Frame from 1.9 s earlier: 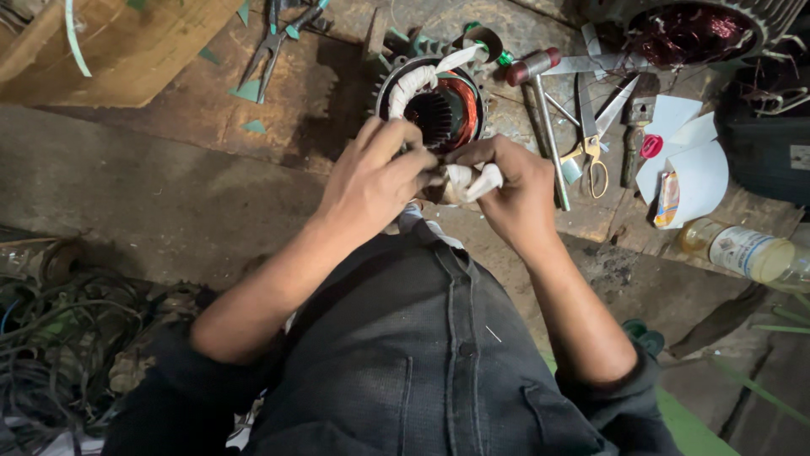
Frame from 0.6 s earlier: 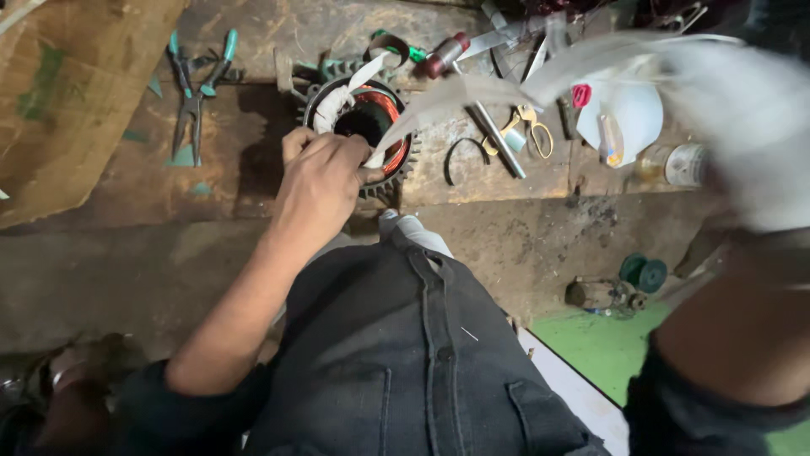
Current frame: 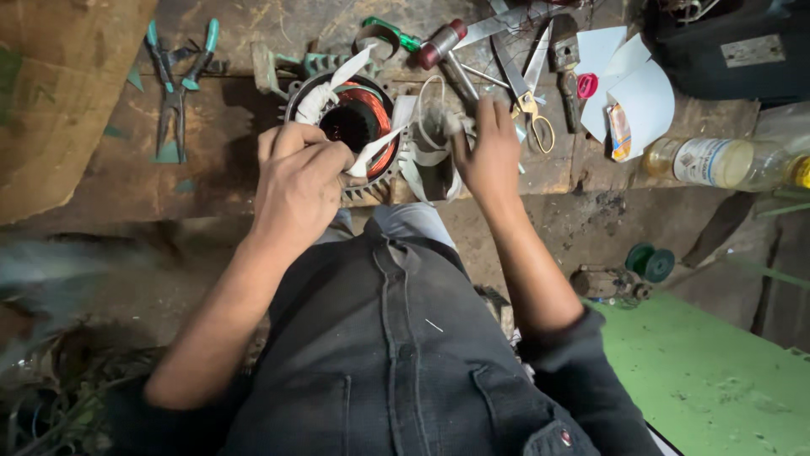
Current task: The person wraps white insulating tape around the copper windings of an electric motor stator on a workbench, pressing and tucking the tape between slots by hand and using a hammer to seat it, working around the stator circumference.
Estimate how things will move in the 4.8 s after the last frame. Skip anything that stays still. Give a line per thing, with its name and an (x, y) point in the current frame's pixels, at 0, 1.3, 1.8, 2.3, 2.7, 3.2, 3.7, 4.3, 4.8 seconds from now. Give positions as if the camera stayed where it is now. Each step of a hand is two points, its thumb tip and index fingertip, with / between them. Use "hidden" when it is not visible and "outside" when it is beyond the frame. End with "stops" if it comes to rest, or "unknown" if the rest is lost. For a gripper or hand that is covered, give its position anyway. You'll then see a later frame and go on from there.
small finned motor stator with copper windings: (347, 129) (334, 113) (336, 118) (329, 118) (339, 123) stops
white insulating tape strip: (424, 146) (390, 109) (396, 124) (362, 148) (375, 143) (516, 230) (390, 191) (388, 218) (417, 282)
left hand: (343, 170)/(348, 165) (344, 170)/(353, 153) (353, 176)/(353, 173) (342, 165)/(346, 150) (341, 161)/(342, 146) (348, 155)/(344, 136) (366, 147)/(341, 113) (356, 177)/(355, 150) (380, 231)/(378, 210)
right hand: (445, 117)/(466, 85) (450, 146)/(436, 121) (451, 151)/(418, 120) (360, 115)/(352, 107) (418, 158)/(401, 137) (615, 296)/(614, 279) (417, 219)/(409, 203) (397, 283)/(384, 274) (460, 345)/(443, 333)

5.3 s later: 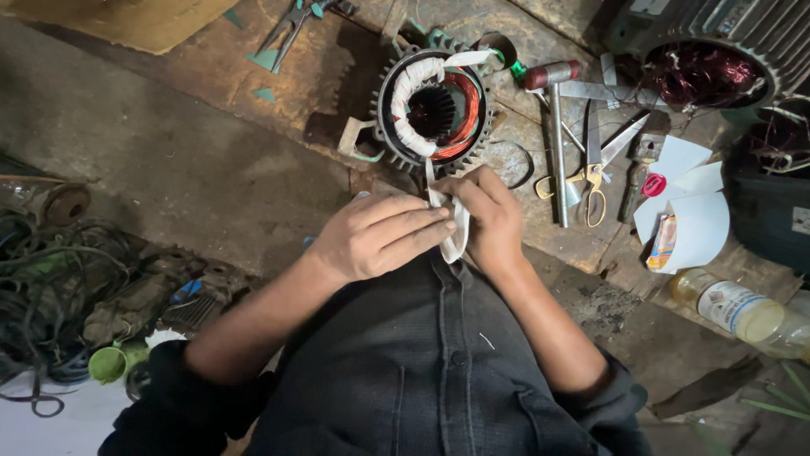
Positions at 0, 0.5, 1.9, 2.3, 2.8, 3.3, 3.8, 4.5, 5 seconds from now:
small finned motor stator with copper windings: (433, 110) (433, 110) (436, 104) (439, 104) (439, 100) (438, 96) (434, 101) (427, 95) (441, 100)
white insulating tape strip: (453, 228) (476, 206) (499, 241) (471, 203) (475, 220) (450, 146) (476, 139) (564, 19) (459, 139)
left hand: (424, 237)/(449, 220) (418, 187)/(433, 168) (433, 155)/(454, 147) (440, 138)/(443, 128) (439, 132)/(445, 122) (437, 140)/(446, 129) (450, 153)/(446, 151) (442, 146)/(435, 131) (441, 134)/(438, 117)
right hand: (449, 207)/(447, 183) (463, 186)/(471, 174) (558, 327)/(566, 314) (609, 303)/(618, 272) (608, 162)/(599, 135) (488, 120)/(488, 93) (518, 132)/(493, 96) (457, 126)/(440, 111) (492, 217)/(490, 217)

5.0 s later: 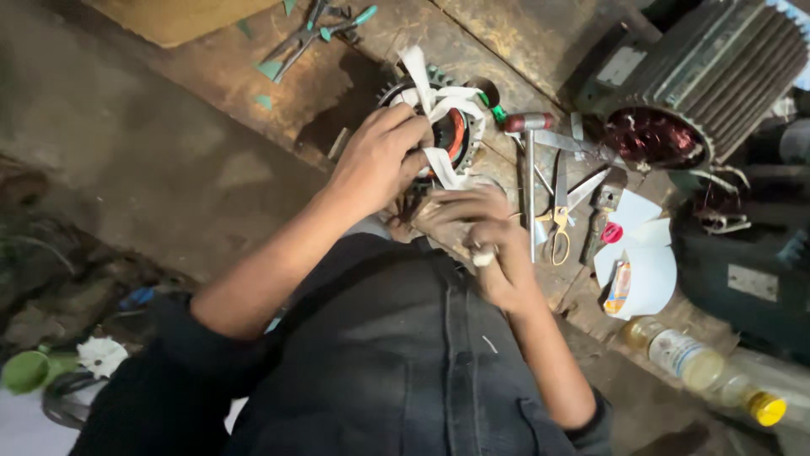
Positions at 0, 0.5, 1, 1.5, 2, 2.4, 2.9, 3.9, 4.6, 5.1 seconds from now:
white insulating tape strip: (440, 165) (511, 280) (427, 209) (370, 244) (396, 296) (455, 265) (461, 236) (454, 238) (456, 185) (449, 182)
left hand: (424, 158)/(424, 143) (436, 148)/(427, 144) (436, 140)/(449, 109) (428, 186)/(428, 163) (409, 212)/(426, 177) (420, 247)/(440, 229) (434, 255)/(458, 244) (417, 230)/(432, 217) (424, 195)/(430, 176) (427, 175)/(426, 162)
right hand: (465, 239)/(463, 239) (651, 440)/(658, 397) (421, 238)/(409, 224) (369, 254)/(372, 254) (399, 340)/(402, 325) (466, 287)/(484, 268) (443, 225)/(441, 201) (456, 218)/(446, 198) (482, 182)/(472, 175) (468, 177)/(448, 149)

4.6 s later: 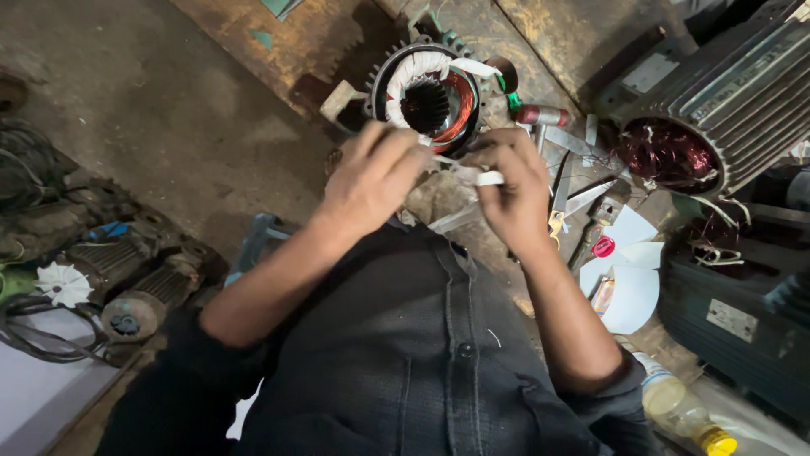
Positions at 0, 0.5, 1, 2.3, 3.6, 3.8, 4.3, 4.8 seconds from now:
small finned motor stator with copper windings: (425, 101) (426, 98) (422, 87) (419, 91) (416, 79) (417, 80) (420, 88) (419, 90)
white insulating tape strip: (453, 167) (446, 163) (421, 155) (445, 272) (453, 194) (431, 161) (461, 124) (418, 146)
left hand: (417, 172)/(427, 153) (425, 151)/(426, 136) (406, 120)/(423, 113) (399, 136)/(421, 123) (401, 123)/(413, 113) (399, 132)/(416, 121) (402, 151)/(408, 134) (404, 155)/(409, 138)
right hand: (482, 170)/(472, 160) (467, 160)/(451, 126) (455, 163)/(434, 120) (494, 370)/(512, 383) (540, 202)/(553, 159) (501, 181)/(508, 154) (502, 144)/(503, 119) (459, 123)/(449, 103)

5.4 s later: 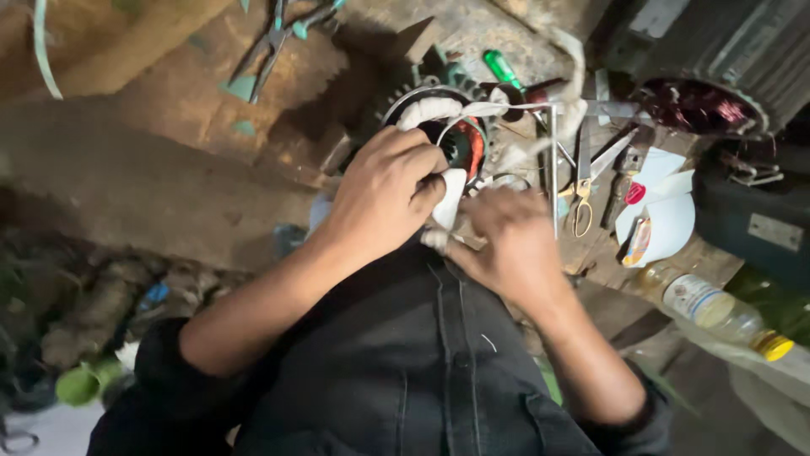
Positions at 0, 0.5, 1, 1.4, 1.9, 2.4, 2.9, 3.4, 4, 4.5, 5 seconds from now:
white insulating tape strip: (519, 152) (475, 184) (551, 253) (499, 244) (482, 262) (442, 234) (459, 242) (433, 209) (432, 211) (435, 213) (410, 212)
red-headed hammer with metal handle: (552, 146) (552, 146) (552, 146) (552, 146) (552, 146) (552, 146) (602, 125) (579, 163) (558, 226) (526, 129) (598, 83)
left hand: (441, 183)/(436, 173) (454, 175)/(450, 162) (462, 175)/(449, 167) (445, 198)/(438, 162) (444, 196)/(443, 169) (409, 211)/(432, 214) (400, 187)/(417, 210) (401, 190)/(423, 204) (402, 195)/(423, 213) (404, 202)/(432, 217) (382, 191)/(397, 215)
right hand: (456, 247)/(476, 211) (528, 266)/(518, 266) (714, 351)/(722, 342) (514, 253)/(502, 265) (468, 338)/(467, 325) (551, 316)/(529, 313) (604, 159)/(616, 95) (579, 199)/(571, 163) (557, 233)/(540, 215) (544, 185)/(504, 144) (606, 144)/(598, 77)

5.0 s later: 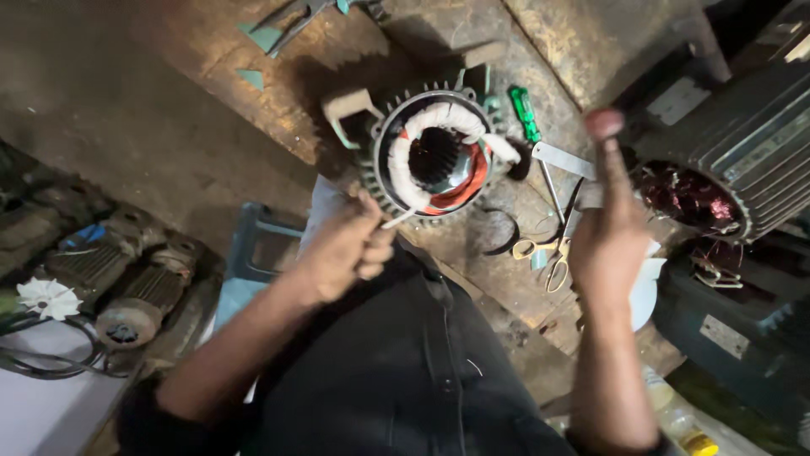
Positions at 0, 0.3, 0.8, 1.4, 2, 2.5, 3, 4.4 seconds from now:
white insulating tape strip: (395, 222) (371, 202) (442, 250) (437, 225) (426, 317) (407, 292) (406, 293) (396, 288)
red-headed hammer with metal handle: (607, 152) (554, 162) (540, 184) stops
left hand: (373, 192)/(381, 221) (354, 153)/(369, 196) (432, 284)/(416, 270) (421, 202)/(430, 173) (386, 307)/(415, 298) (374, 248)/(394, 238) (372, 267)/(396, 261) (371, 272)/(382, 263)
right hand: (602, 211)/(612, 144) (556, 203)/(567, 155) (466, 233)/(445, 250) (475, 171)/(450, 190) (424, 302)/(433, 291) (409, 262)/(416, 260) (406, 271)/(410, 267) (393, 261)/(415, 275)

